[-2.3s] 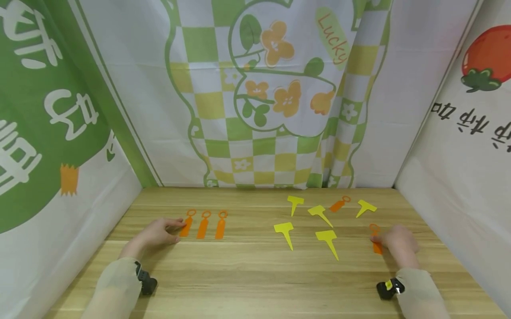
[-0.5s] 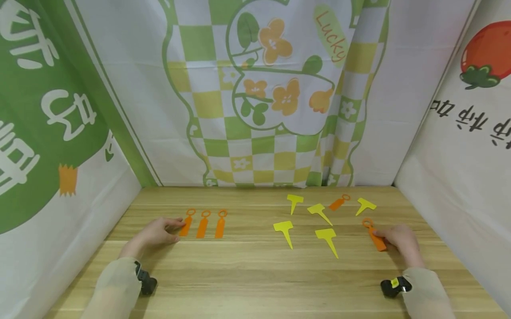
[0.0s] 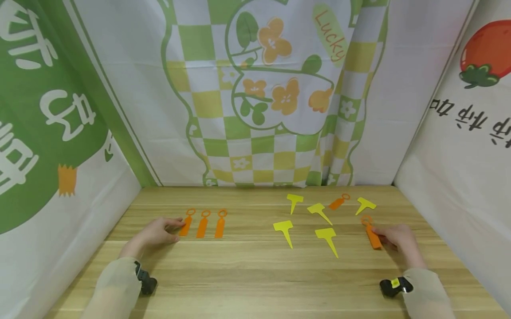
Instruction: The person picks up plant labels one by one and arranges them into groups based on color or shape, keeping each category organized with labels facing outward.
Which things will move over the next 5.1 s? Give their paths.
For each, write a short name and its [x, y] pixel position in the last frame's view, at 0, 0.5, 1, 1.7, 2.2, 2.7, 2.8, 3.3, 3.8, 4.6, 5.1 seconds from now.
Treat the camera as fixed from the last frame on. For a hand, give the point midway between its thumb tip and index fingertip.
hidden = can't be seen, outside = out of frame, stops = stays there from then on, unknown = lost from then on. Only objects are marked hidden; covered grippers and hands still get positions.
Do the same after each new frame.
orange ring-top plant label: [372, 235] [365, 232] [354, 230] [335, 227] [325, 224] [316, 223] [313, 222] [298, 221] [284, 221] [265, 223] [253, 224]
right hand: [366, 233] [356, 229] [346, 228] [328, 224] [317, 221] [308, 219] [305, 218] [292, 216] [278, 219] [259, 220] [249, 222]

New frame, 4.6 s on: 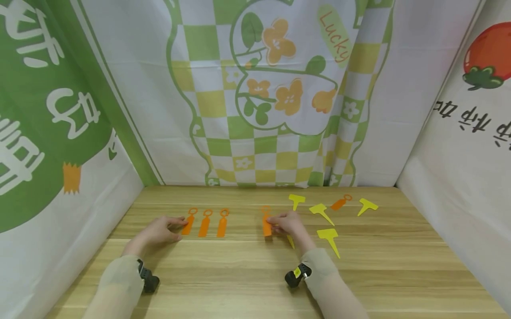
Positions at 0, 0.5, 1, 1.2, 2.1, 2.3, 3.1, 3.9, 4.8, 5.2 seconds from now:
orange ring-top plant label: [267, 223] [255, 224] [247, 225] [244, 225] [239, 224] stops
right hand: [261, 220] [251, 221] [242, 221] [239, 221] [234, 222] [234, 222] [233, 223] [233, 224] [237, 222] [244, 219]

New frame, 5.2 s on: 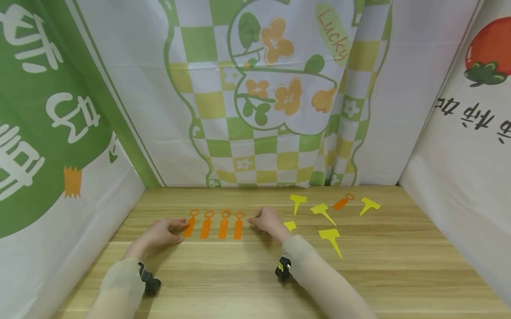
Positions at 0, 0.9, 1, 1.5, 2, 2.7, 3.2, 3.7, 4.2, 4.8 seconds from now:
right hand: [245, 220] [272, 214] [276, 214] [293, 209] [307, 208] [322, 205] [328, 204] [333, 201] stops

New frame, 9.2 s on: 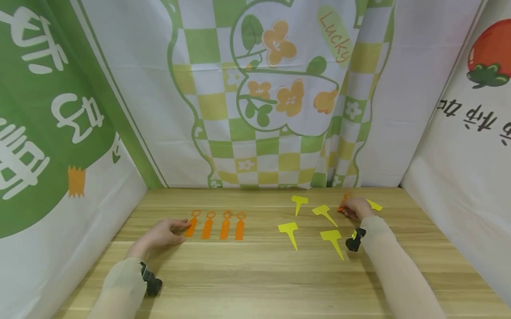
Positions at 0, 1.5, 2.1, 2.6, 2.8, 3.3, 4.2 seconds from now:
orange ring-top plant label: [343, 203] [332, 199] [324, 202] [317, 204] [314, 206] [304, 211] [283, 218]
right hand: [331, 206] [327, 204] [319, 207] [309, 210] [306, 212] [297, 217] [277, 224]

